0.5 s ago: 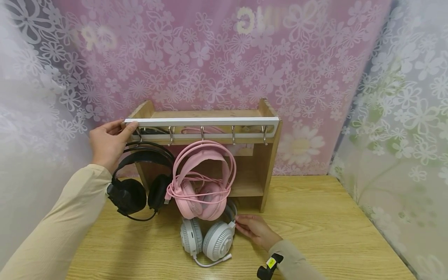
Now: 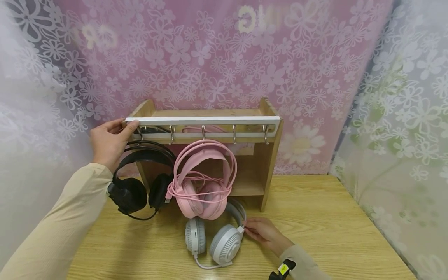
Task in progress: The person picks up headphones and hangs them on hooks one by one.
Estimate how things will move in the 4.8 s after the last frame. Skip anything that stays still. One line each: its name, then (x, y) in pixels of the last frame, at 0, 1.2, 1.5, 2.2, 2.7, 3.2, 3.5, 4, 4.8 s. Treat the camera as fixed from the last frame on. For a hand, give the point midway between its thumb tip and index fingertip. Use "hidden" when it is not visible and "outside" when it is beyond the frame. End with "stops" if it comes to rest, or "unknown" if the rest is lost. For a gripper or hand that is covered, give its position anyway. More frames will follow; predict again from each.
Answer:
white and gray headphones: (216, 233) (229, 233) (228, 232) (230, 235) (238, 237) (244, 238) (248, 239) (254, 237) (265, 226)
right hand: (248, 222) (262, 223) (256, 225) (256, 232) (265, 238) (270, 240) (273, 244) (279, 245) (295, 227)

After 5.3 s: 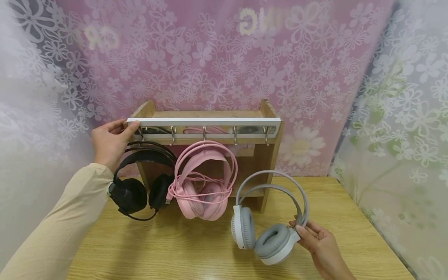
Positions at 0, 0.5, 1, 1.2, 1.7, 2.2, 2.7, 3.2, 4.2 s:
white and gray headphones: (270, 219) (273, 210) (273, 202) (272, 198) (270, 188) (269, 183) (266, 183) stops
right hand: (300, 222) (305, 212) (307, 199) (307, 193) (305, 184) (301, 180) (297, 179) (295, 179) (294, 177)

